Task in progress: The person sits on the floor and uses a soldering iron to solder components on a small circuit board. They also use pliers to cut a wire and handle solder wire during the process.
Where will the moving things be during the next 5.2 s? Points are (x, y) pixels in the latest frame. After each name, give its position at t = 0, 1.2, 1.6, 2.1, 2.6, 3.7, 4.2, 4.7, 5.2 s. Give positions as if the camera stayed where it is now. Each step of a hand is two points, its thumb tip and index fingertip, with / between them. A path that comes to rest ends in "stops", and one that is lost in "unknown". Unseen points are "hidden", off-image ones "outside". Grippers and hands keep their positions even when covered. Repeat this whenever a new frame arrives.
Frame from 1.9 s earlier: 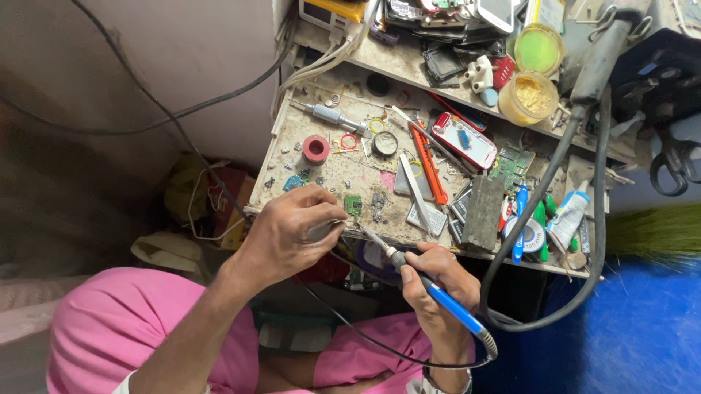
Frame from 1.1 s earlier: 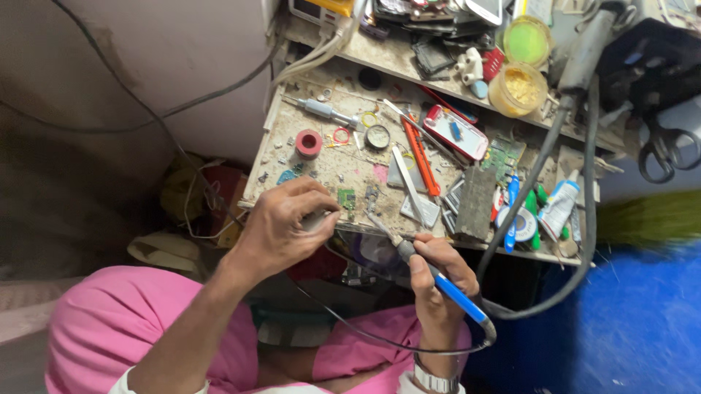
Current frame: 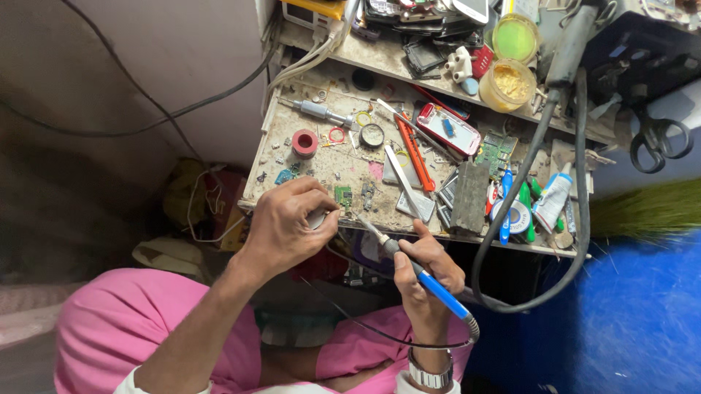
blue-handled soldering iron: (417, 270) (412, 275) (413, 273) (427, 272) (429, 275) (413, 282) (407, 280) stops
right hand: (401, 253)/(403, 246) (394, 256)/(399, 250) (397, 253)/(401, 247) (414, 258)/(416, 247) (417, 261)/(420, 250) (401, 268)/(406, 260) (392, 265)/(397, 257) stops

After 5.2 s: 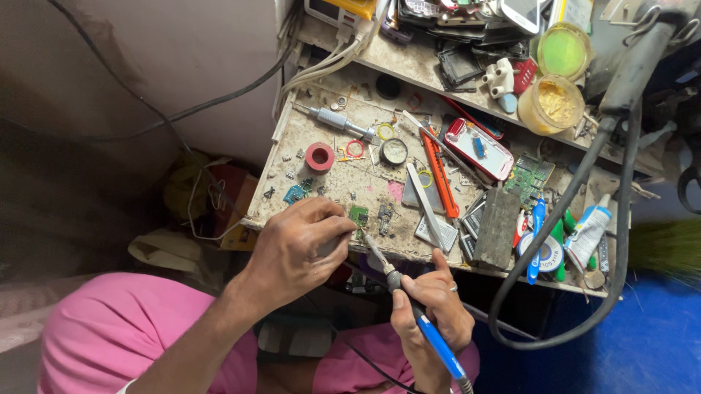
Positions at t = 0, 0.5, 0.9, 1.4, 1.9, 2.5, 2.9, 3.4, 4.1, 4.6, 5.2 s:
blue-handled soldering iron: (415, 310) (415, 310) (415, 310) (416, 310) (418, 310) (432, 310) (422, 310) (418, 309) (417, 310) (429, 308) (456, 323)
left hand: (348, 239)/(350, 226) (348, 239)/(350, 226) (346, 239)/(348, 226) (347, 238)/(349, 225) (349, 236)/(350, 225) (344, 230)/(343, 221) (346, 233)/(342, 224) (346, 233)/(342, 224) (346, 231)/(342, 223) (349, 236)/(347, 224) (342, 219)/(342, 206)
right hand: (400, 291)/(409, 285) (401, 290)/(409, 284) (402, 291)/(409, 286) (403, 289)/(409, 284) (403, 288)/(410, 283) (418, 293)/(422, 281) (408, 291)/(413, 281) (403, 289)/(411, 283) (401, 289)/(409, 283) (414, 291)/(419, 283) (444, 307)/(449, 298)

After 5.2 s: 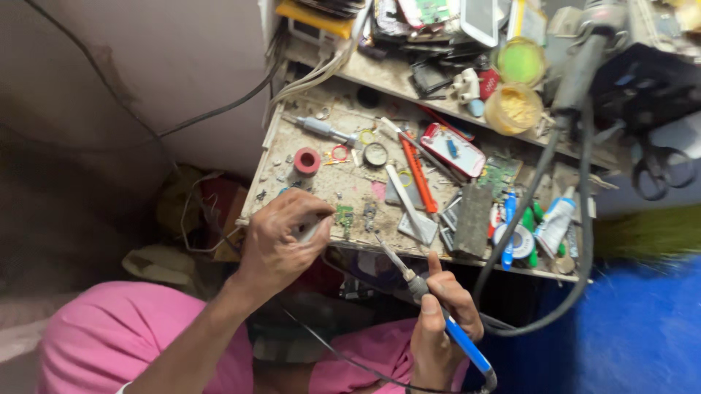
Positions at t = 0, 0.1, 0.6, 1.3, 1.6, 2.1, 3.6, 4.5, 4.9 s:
blue-handled soldering iron: (440, 313) (463, 327) (564, 299) (561, 138) (552, 133) (556, 133) (406, 307) (393, 307) (393, 305)
left hand: (329, 219)/(329, 207) (336, 208)/(336, 196) (481, 111)/(469, 112) (503, 82)/(497, 86) (503, 80)/(498, 82) (500, 84)/(494, 86) (337, 239)/(333, 227) (336, 237)/(332, 225) (331, 240)/(333, 225)
right hand: (428, 298)/(433, 289) (449, 309)/(454, 303) (553, 272)/(572, 263) (544, 116)/(547, 123) (538, 110)/(540, 118) (543, 111)/(546, 117) (393, 290)/(401, 283) (378, 289)/(383, 286) (380, 287)/(386, 283)

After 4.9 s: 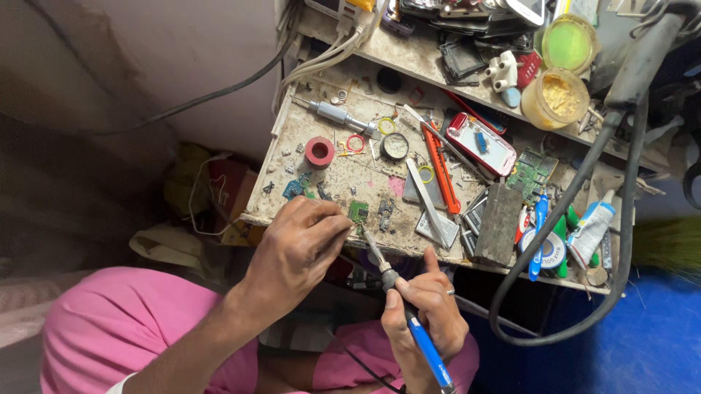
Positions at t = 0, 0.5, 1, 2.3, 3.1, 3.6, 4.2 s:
blue-handled soldering iron: (407, 309) (407, 308) (408, 308) (408, 309) (421, 312) (423, 315) (411, 308)
right hand: (395, 288)/(402, 286) (394, 288)/(402, 286) (395, 287)/(403, 285) (396, 287)/(404, 285) (409, 293)/(415, 287) (407, 294)/(416, 288) (399, 288)/(408, 284)

